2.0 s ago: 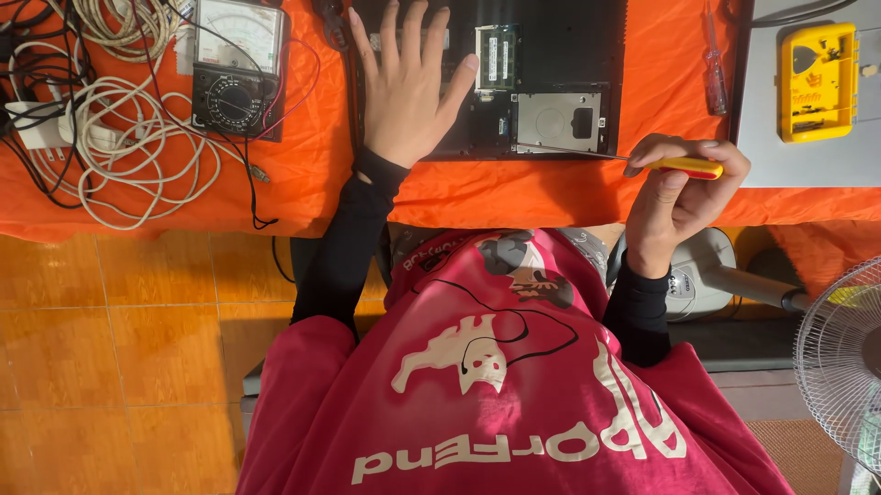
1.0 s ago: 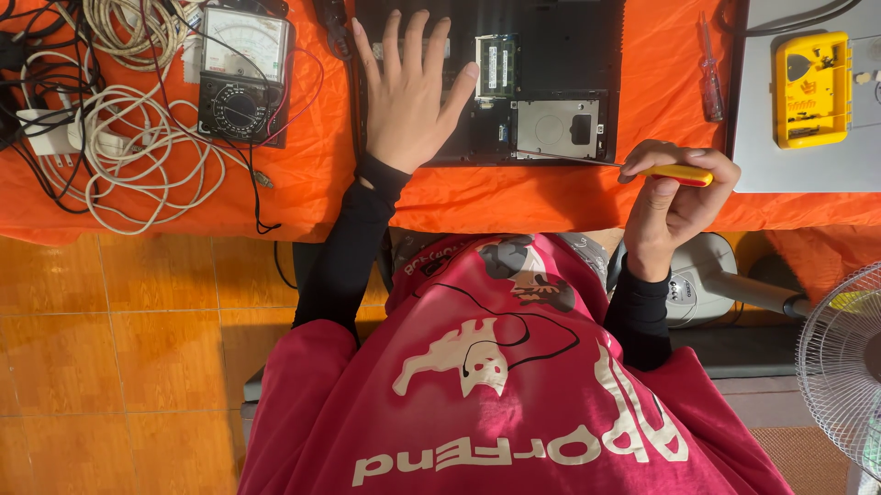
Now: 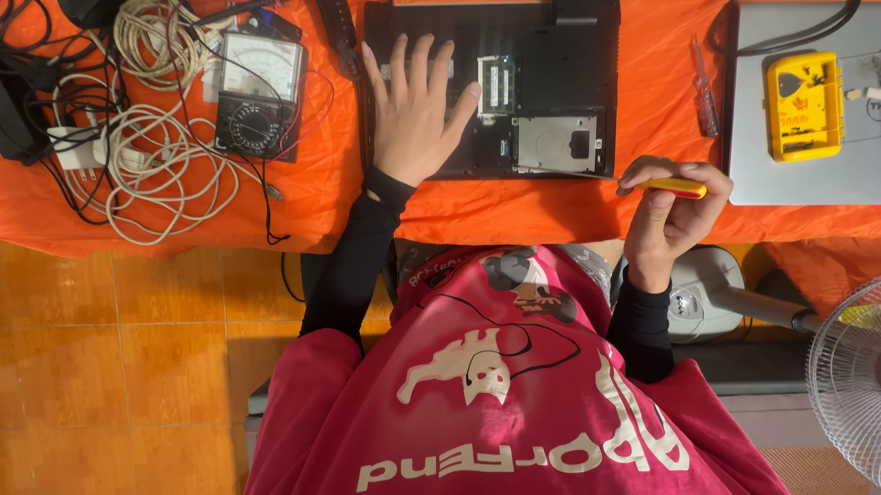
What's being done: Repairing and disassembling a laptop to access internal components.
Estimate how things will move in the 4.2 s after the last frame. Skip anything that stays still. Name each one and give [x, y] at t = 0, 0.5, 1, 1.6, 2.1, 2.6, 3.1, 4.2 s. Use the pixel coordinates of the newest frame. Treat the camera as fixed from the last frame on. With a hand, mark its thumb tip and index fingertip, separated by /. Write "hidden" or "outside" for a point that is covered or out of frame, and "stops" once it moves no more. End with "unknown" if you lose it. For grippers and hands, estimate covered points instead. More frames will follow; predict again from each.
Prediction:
long screwdriver with yellow and red handle: [644, 182] [646, 182] [647, 183] [639, 183] [638, 183] [637, 183] [596, 158] [576, 165]
right hand: [661, 192]/[680, 175] [662, 190]/[682, 175] [662, 189]/[683, 176] [649, 193]/[672, 177] [649, 192]/[672, 175] [645, 195]/[670, 173] [589, 160]/[622, 135] [594, 166]/[601, 151]

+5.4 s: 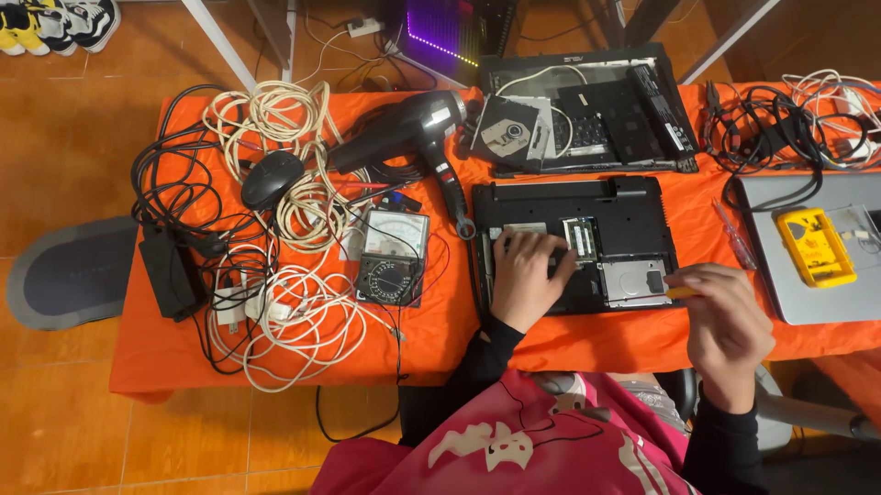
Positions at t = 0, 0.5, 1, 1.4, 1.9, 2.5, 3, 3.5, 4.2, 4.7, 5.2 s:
long screwdriver with yellow and red handle: [666, 294] [663, 298] [682, 312] [688, 310] [688, 309] [691, 308] [685, 307] [686, 304] [688, 307] [680, 302] [670, 303]
left hand: [570, 257]/[559, 250] [541, 299]/[532, 238] [531, 263]/[524, 220] [526, 260]/[519, 222] [523, 268]/[517, 227] [530, 286]/[520, 234] [529, 288]/[519, 237] [531, 287]/[523, 237] [527, 290]/[518, 240] stops
right hand: [690, 291]/[686, 283] [692, 298]/[685, 287] [705, 312]/[699, 293] [708, 306]/[704, 289] [715, 304]/[713, 287] [716, 302]/[716, 286] [703, 305]/[709, 292] [701, 301]/[712, 288] [704, 303]/[708, 285] [694, 297]/[701, 281] [672, 296]/[694, 279]

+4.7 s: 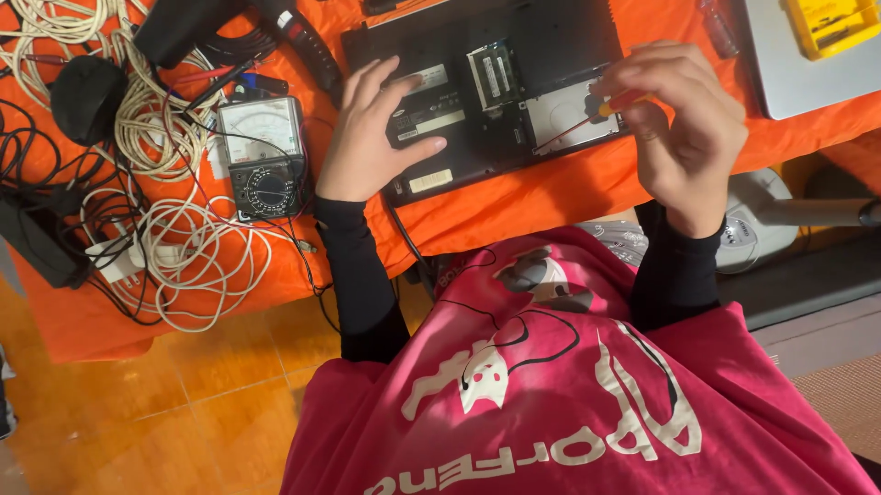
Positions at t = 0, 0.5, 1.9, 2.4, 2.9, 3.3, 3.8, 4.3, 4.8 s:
long screwdriver with yellow and red handle: [596, 115] [589, 119] [574, 127] [571, 127] [574, 127] [573, 125] [577, 124] [584, 135] [579, 162]
left hand: [440, 146]/[418, 84] [440, 146]/[418, 85] [438, 152]/[413, 87] [438, 153]/[413, 88] [439, 153]/[414, 88] [438, 155]/[415, 90] [440, 154]/[403, 71] [447, 157]/[408, 75] [449, 145]/[417, 88]
right hand: [614, 104]/[623, 77] [593, 108]/[618, 76] [572, 130]/[586, 99] [575, 129]/[582, 103] [578, 115]/[586, 102] [580, 111]/[587, 84] [595, 109]/[599, 84] [601, 126]/[600, 103] [590, 158]/[587, 135]

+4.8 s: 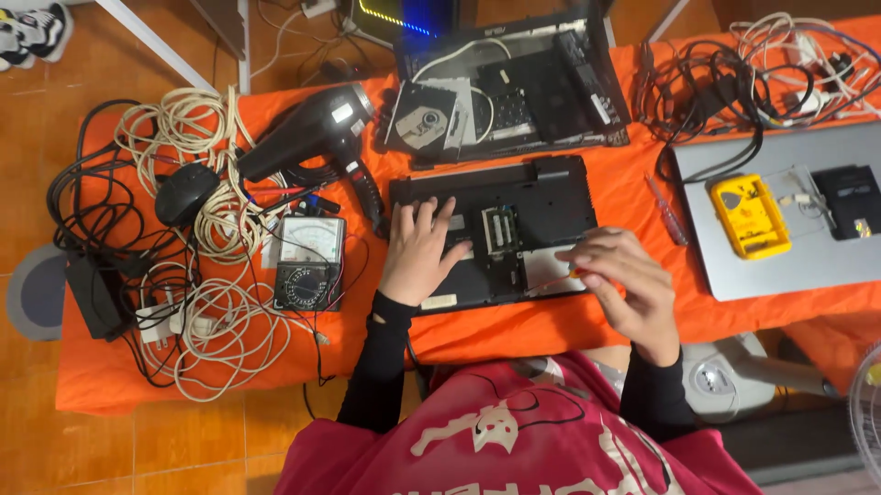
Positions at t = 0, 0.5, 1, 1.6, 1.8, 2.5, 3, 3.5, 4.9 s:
long screwdriver with yellow and red handle: [571, 275] [581, 287] [696, 194] [775, 203] [789, 212] [772, 202] [754, 190] [739, 182] [721, 164]
left hand: [467, 246]/[448, 200] [461, 221]/[450, 195] [458, 204]/[444, 201] [460, 187]/[460, 178] [471, 185]/[469, 179] [456, 194]/[453, 191] [461, 197]/[454, 197] [457, 196]/[448, 197] [462, 206]/[443, 198]
right hand: [579, 273]/[578, 256] [601, 292]/[598, 280] [743, 178]/[758, 157] [862, 194]/[853, 178] outside/[858, 195] [855, 206]/[811, 195] [839, 179]/[822, 165] [808, 163]/[809, 154] [786, 141]/[788, 126]

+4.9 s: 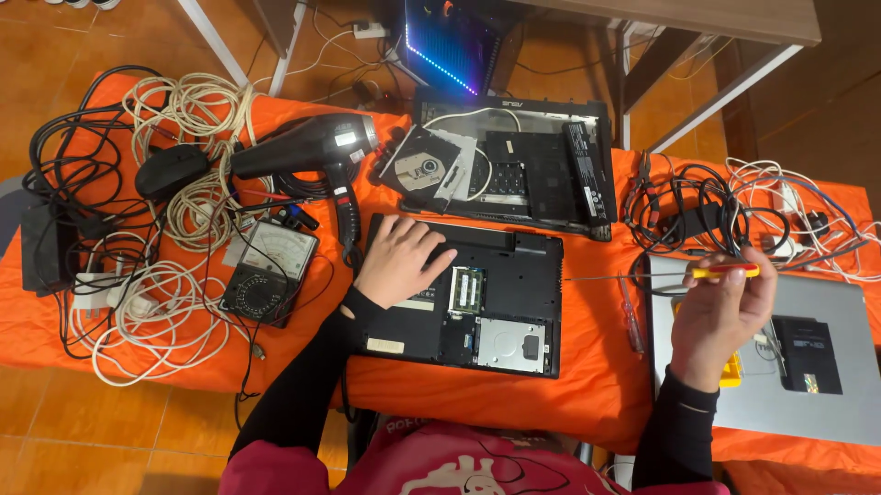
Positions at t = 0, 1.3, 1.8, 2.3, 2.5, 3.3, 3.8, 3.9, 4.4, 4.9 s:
long screwdriver with yellow and red handle: [683, 274] [622, 225] [618, 226] [615, 225] [623, 219] [590, 208] [574, 223] [572, 224] [575, 226] [655, 266]
left hand: [452, 253]/[437, 240] [531, 311]/[531, 293] outside outside outside [431, 178]/[428, 160] [422, 194]/[424, 176] [424, 193]/[425, 178] [429, 199]/[427, 186] [532, 377]/[525, 347]
right hand: [737, 269]/[741, 256] [665, 207]/[664, 188] [666, 214]/[662, 194] [659, 208]/[655, 187] [666, 207]/[663, 187] [637, 204]/[630, 198] [613, 213]/[608, 204] [612, 215]/[607, 205] [613, 216]/[608, 207] [625, 225]/[618, 231]

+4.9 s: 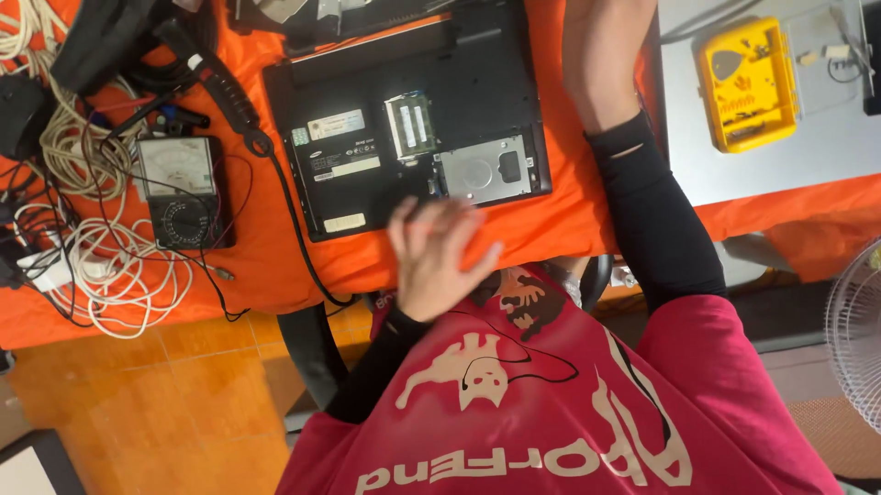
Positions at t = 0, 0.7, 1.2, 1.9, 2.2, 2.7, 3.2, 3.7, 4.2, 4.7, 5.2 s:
long screwdriver with yellow and red handle: [646, 38] [880, 87] outside outside outside outside [826, 157] [747, 88] [654, 64] [656, 85] [665, 92]
left hand: [496, 242]/[476, 215] [485, 268]/[512, 244] [467, 259]/[462, 224] [458, 260]/[466, 227] [461, 257]/[468, 225] [464, 254]/[473, 221] [480, 234]/[488, 194] [468, 221]/[500, 189] [481, 237]/[497, 190] [477, 237]/[496, 200] [471, 231]/[493, 200]
right hand: outside outside outside outside outside outside outside/[846, 211] [838, 100]/[818, 95] [733, 48]/[718, 44] [736, 73]/[719, 71] [739, 84]/[727, 78]

